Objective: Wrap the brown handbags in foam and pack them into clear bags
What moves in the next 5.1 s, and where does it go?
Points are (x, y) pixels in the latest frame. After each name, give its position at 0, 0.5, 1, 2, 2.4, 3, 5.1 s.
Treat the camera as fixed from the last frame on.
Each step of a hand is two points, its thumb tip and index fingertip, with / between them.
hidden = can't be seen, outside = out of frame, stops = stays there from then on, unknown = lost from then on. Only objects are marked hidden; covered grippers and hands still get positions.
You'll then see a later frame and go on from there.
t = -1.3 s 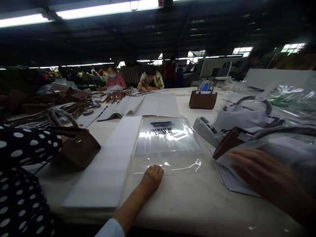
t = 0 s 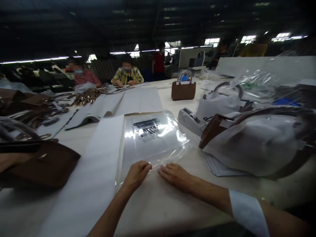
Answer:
brown handbag wrapped in white foam: (257, 145) (257, 145) (257, 145) (257, 145) (257, 145) (257, 145) (251, 148)
clear plastic bag with black logo: (152, 145) (155, 155) (158, 166) (161, 201) outside (149, 118) (156, 152)
left hand: (151, 163)/(148, 172) (168, 175)/(171, 177) (154, 170)/(153, 158) (161, 214)/(166, 187) (121, 231)/(137, 222) (106, 154)/(113, 151) (152, 162)/(163, 159)

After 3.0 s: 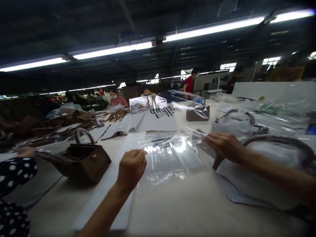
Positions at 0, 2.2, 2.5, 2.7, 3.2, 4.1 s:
brown handbag wrapped in white foam: (259, 171) (257, 168) (241, 186) (233, 194) (212, 219) (212, 185)
clear plastic bag with black logo: (168, 135) (172, 161) (173, 166) (172, 166) (174, 166) (198, 165)
left hand: (143, 155)/(146, 154) (169, 168)/(177, 168) (177, 162)/(173, 165) (177, 160)/(173, 163) (179, 180)/(177, 182) (205, 188)/(208, 183)
right hand: (209, 138)/(204, 139) (238, 153)/(220, 143) unknown

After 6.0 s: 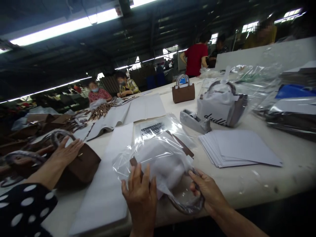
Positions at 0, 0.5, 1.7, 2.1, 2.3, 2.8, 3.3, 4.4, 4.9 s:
clear plastic bag with black logo: (154, 165) (150, 171) (158, 159) (160, 164) (159, 165) (154, 164) (156, 161) (158, 159) (158, 159)
white cardboard sheet: (244, 147) (244, 147) (244, 147) (240, 143) (227, 152) (185, 182) (161, 155) (158, 156) (158, 156)
white cardboard sheet with grey back: hidden hidden hidden hidden (246, 144) (246, 144) (246, 144) (237, 143) (241, 139)
left hand: (153, 180)/(148, 168) (179, 156)/(178, 151) (168, 168)/(168, 160) (171, 163)/(169, 165) (165, 155)/(164, 160) (165, 158)/(164, 165) (176, 175)/(178, 170) unknown

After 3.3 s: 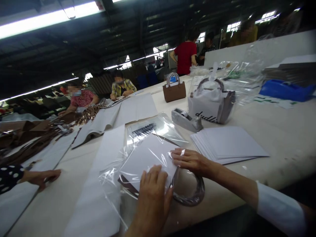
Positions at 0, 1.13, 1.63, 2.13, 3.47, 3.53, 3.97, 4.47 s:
brown handbag wrapped in white foam: (151, 171) (151, 171) (151, 171) (146, 165) (147, 162) (147, 162) (141, 165) (141, 166)
clear plastic bag with black logo: (141, 172) (144, 169) (144, 169) (146, 170) (148, 169) (148, 169) (138, 170) (133, 172)
white cardboard sheet: (149, 161) (147, 162) (147, 162) (140, 151) (138, 148) (138, 149) (133, 152) (137, 152)
white cardboard sheet with grey back: (235, 142) (226, 139) (230, 140) outside (176, 184) (168, 187) (164, 187) (156, 191)
right hand: (177, 166)/(171, 166) (211, 129)/(212, 124) (241, 130)/(235, 130) outside (178, 186)/(171, 184) (172, 185)/(167, 183) (175, 171)/(177, 163) (172, 162)/(168, 167)

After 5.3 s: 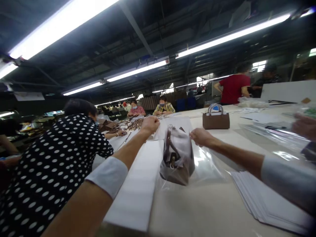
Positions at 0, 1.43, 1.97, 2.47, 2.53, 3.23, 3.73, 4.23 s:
brown handbag wrapped in white foam: (177, 158) hidden (217, 199) (223, 202) (226, 197) (247, 133) (279, 130) (259, 144)
clear plastic bag with black logo: (175, 151) hidden (220, 192) (229, 194) (232, 192) (256, 106) (281, 122) (266, 138)
white cardboard sheet: (165, 151) hidden (197, 190) (205, 188) (207, 185) (232, 126) (274, 130) (251, 142)
white cardboard sheet with grey back: (190, 155) hidden (238, 189) hidden hidden hidden hidden hidden

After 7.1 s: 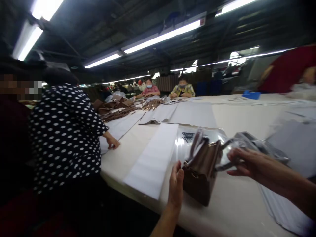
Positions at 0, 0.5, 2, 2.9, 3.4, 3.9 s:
brown handbag with wrapped handles: (201, 172) (207, 173) (222, 173) hidden hidden (264, 150)
long white foam sheet: (156, 158) (156, 158) (156, 158) (158, 157) (150, 164) (197, 158)
left hand: (182, 169)/(181, 163) (198, 152)/(196, 149) (201, 172)/(208, 169) (152, 192)/(153, 187) (140, 151)/(141, 158) (224, 212)/(223, 210)
right hand: (232, 151)/(229, 158) (251, 151)/(242, 148) (246, 172)/(241, 143) unknown

